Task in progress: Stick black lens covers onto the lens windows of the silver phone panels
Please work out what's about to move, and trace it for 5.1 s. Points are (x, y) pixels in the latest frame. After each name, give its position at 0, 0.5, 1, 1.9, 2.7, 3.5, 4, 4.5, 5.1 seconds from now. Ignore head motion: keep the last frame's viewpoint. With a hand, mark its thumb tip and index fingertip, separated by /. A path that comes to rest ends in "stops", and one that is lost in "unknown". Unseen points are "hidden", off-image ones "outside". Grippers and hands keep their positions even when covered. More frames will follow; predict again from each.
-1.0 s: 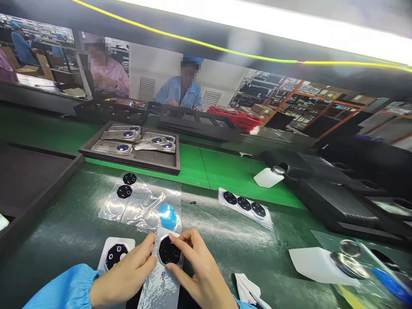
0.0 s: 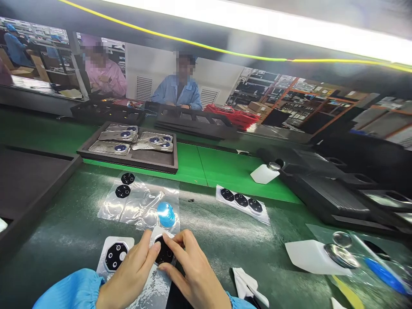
silver phone panel: (154, 280) (153, 278) (151, 272) (149, 271) (160, 282) (23, 277) outside outside outside
black lens cover: (164, 250) (163, 249) (161, 242) (160, 242) (162, 257) (45, 257) outside outside outside
silver phone panel: (111, 273) (111, 273) (111, 273) (111, 273) (111, 273) (111, 273) (111, 273) (111, 273) (111, 286)
left hand: (159, 244)/(163, 245) (158, 241)/(160, 239) (161, 242)/(160, 238) (159, 250)/(165, 231) (164, 245)/(163, 253) (166, 269)/(159, 266) outside outside (112, 295)/(115, 251)
right hand: (166, 262)/(162, 235) (163, 259)/(164, 229) (169, 244)/(167, 243) (164, 248)/(160, 243) (169, 241)/(167, 255) unknown

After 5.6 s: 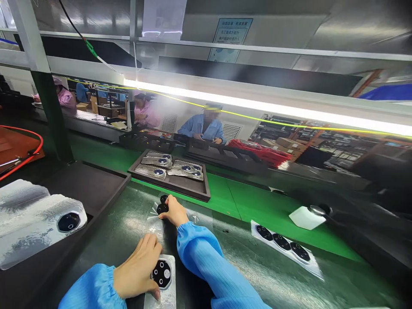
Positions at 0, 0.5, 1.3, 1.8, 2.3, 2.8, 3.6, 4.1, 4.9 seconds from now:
silver phone panel: (162, 293) (157, 291) (199, 280) (203, 271) (201, 267) (202, 268) (201, 269) (202, 269) (205, 279)
black lens cover: (162, 209) (160, 208) (237, 223) (232, 244) (233, 249) (232, 247) (231, 247) (230, 247) (210, 260)
left hand: (162, 296)/(161, 263) (152, 290)/(160, 260) (206, 275)/(210, 261) (207, 247)/(200, 238) (197, 244)/(191, 231) (201, 243)/(193, 232) (201, 244)/(192, 230) (200, 245)/(193, 231) (205, 256)/(203, 243)
right hand: (161, 208)/(164, 202) (162, 215)/(157, 206) (237, 229)/(234, 219) (235, 248)/(231, 239) (232, 252)/(233, 241) (232, 251)/(232, 241) (231, 249)/(230, 241) (231, 248)/(230, 241) (212, 269)/(211, 247)

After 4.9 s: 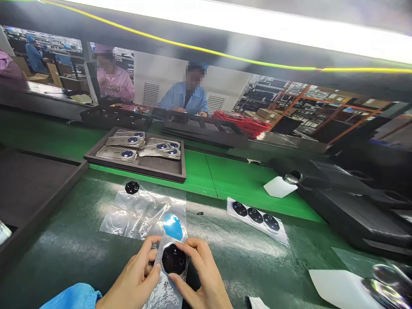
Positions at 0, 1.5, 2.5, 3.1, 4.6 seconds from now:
silver phone panel: (165, 285) (162, 291) (157, 293) (155, 293) (154, 296)
left hand: (165, 260)/(167, 240) (160, 253)/(163, 242) (161, 247)/(163, 249) (159, 243)/(163, 245) (162, 262)/(161, 246)
right hand: (175, 271)/(174, 247) (168, 272)/(170, 253) (167, 276)/(167, 248) (170, 270)/(169, 251) (164, 269)/(171, 257)

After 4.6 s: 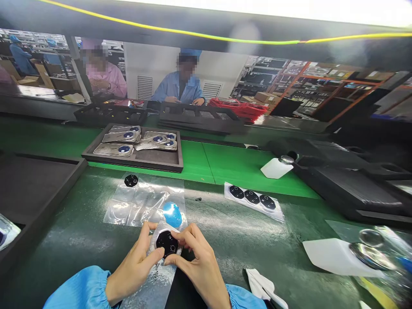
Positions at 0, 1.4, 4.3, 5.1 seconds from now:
silver phone panel: (156, 275) (155, 276) outside outside
black lens cover: (167, 244) (164, 242) outside outside
plastic strip of black lens covers: (252, 198) (252, 198) (252, 198) (242, 195)
left hand: (162, 245)/(161, 232) (174, 252)/(169, 234) unknown
right hand: (164, 251)/(170, 240) (178, 235)/(172, 231) (140, 248)/(146, 235) (236, 182)/(239, 177)

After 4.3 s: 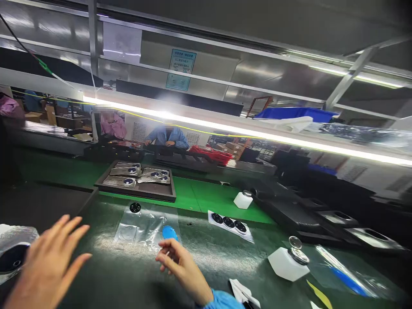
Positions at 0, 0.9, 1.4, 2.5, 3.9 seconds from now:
plastic strip of black lens covers: (229, 223) (226, 221) (228, 221) (156, 245) (142, 268)
right hand: (156, 251)/(157, 246) (220, 212)/(223, 208) (222, 215)/(223, 212) (159, 247)/(155, 250) (160, 226)/(161, 232)

